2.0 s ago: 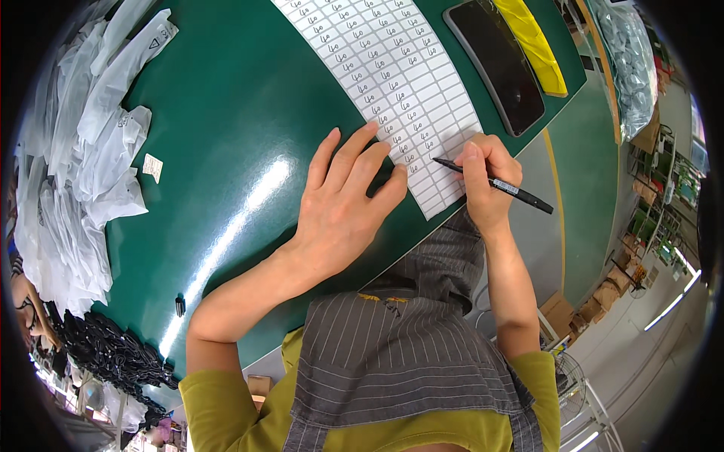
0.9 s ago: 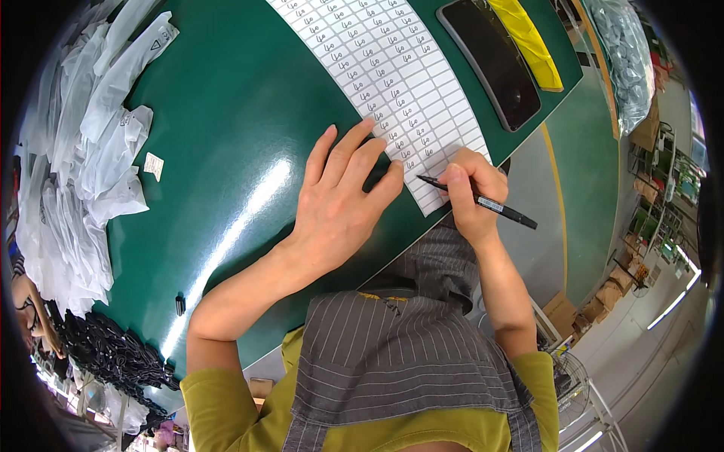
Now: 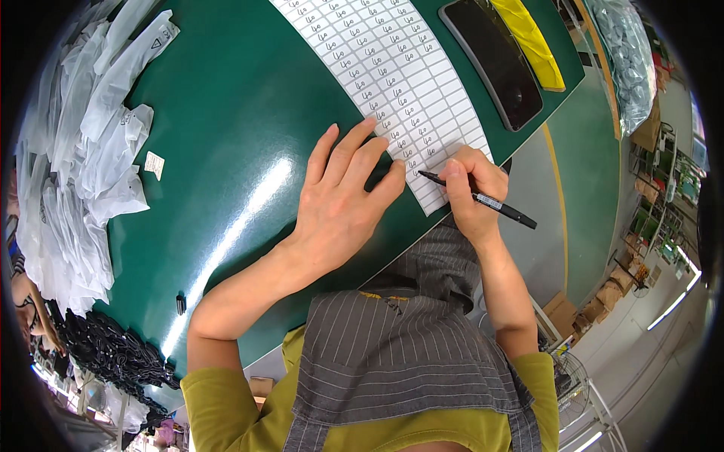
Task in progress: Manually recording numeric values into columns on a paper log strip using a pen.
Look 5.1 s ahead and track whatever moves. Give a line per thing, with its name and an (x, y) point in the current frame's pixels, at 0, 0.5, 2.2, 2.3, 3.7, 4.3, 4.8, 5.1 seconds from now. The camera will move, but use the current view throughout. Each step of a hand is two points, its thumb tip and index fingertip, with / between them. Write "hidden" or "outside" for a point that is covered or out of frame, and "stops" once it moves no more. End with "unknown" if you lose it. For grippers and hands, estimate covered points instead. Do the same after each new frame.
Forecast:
black marker pen: (477, 198) (496, 186) (478, 199) (478, 199) (492, 188) (487, 186) (490, 184) (501, 184)
right hand: (445, 159)/(453, 174) (469, 146)/(467, 158) (451, 162)/(458, 176) (446, 162)/(454, 175) (455, 152)/(457, 167) (452, 151)/(459, 162) (459, 148)/(463, 161) (478, 147)/(469, 161)

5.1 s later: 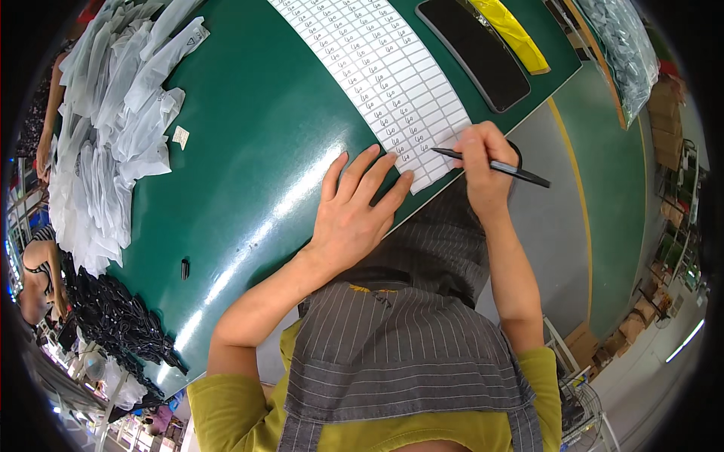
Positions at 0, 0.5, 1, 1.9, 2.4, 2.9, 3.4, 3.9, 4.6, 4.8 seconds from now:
black marker pen: (491, 165) (496, 186) (469, 187) (471, 187) (491, 182) (481, 182) (484, 178) (498, 195) (470, 201) (466, 199)
right hand: (464, 129)/(458, 144) (463, 147)/(460, 156) (433, 152)/(441, 166) (431, 154)/(441, 166) (455, 144)/(458, 158) (449, 146)/(452, 155) (453, 142)/(457, 155) (474, 152)/(468, 165) (440, 165)/(445, 178) (436, 165)/(439, 173)

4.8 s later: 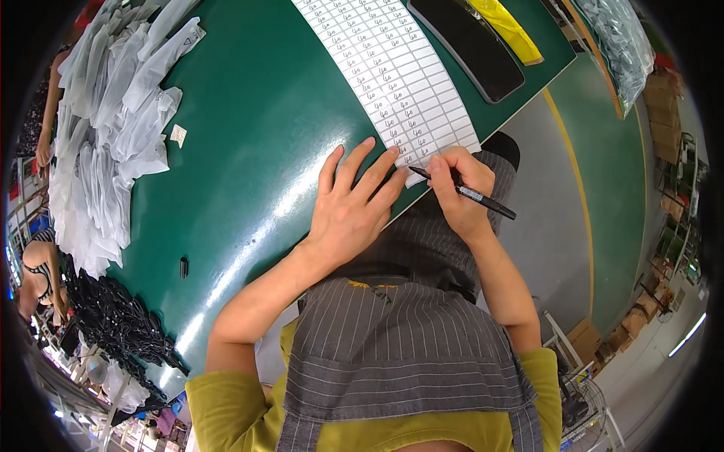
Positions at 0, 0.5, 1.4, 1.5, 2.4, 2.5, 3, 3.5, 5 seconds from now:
black marker pen: (463, 191) (468, 191) (468, 198) (470, 200) (469, 198) (472, 196) (492, 186) (479, 179) (485, 184)
right hand: (431, 157)/(435, 166) (433, 155)/(442, 168) (435, 162)/(443, 177) (435, 163)/(443, 178) (434, 164)/(444, 178) (435, 162)/(445, 176) (458, 148)/(459, 165) (448, 144)/(455, 159) (458, 151)/(456, 162)

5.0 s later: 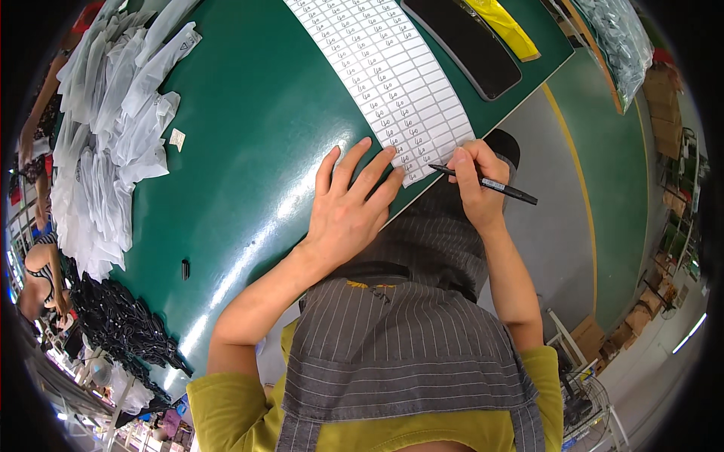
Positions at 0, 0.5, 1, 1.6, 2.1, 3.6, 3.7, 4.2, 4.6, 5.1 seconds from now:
black marker pen: (483, 182) (490, 181) (488, 181) (523, 162) (456, 86) (427, 70) (426, 69) (436, 50) (443, 59) (437, 64)
white gridded paper strip: (387, 68) (387, 68) (387, 68) (359, 62) (339, 43) (317, 44) stops
right hand: (456, 149)/(453, 161) (463, 147)/(459, 160) (457, 144)/(459, 161) (503, 118)/(492, 133) (416, 51)/(415, 69) unknown

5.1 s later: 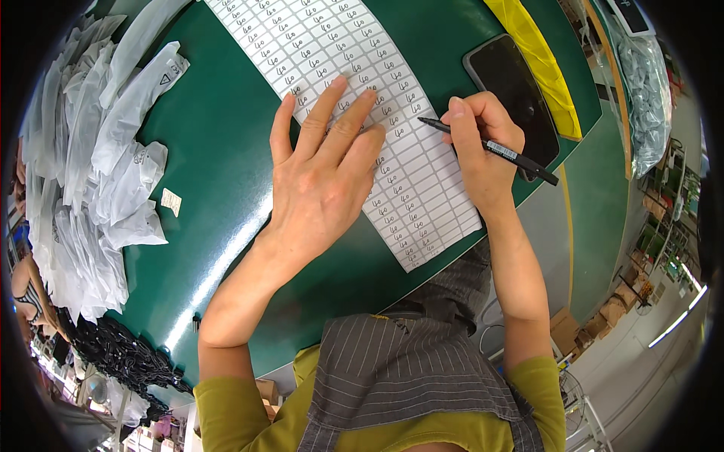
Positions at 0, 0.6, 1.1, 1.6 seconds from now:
black marker pen: (489, 146) (493, 148) (506, 151) (474, 168)
right hand: (446, 100)/(450, 115) (451, 101)/(455, 117) (468, 103)/(467, 120) (430, 126)/(435, 141)

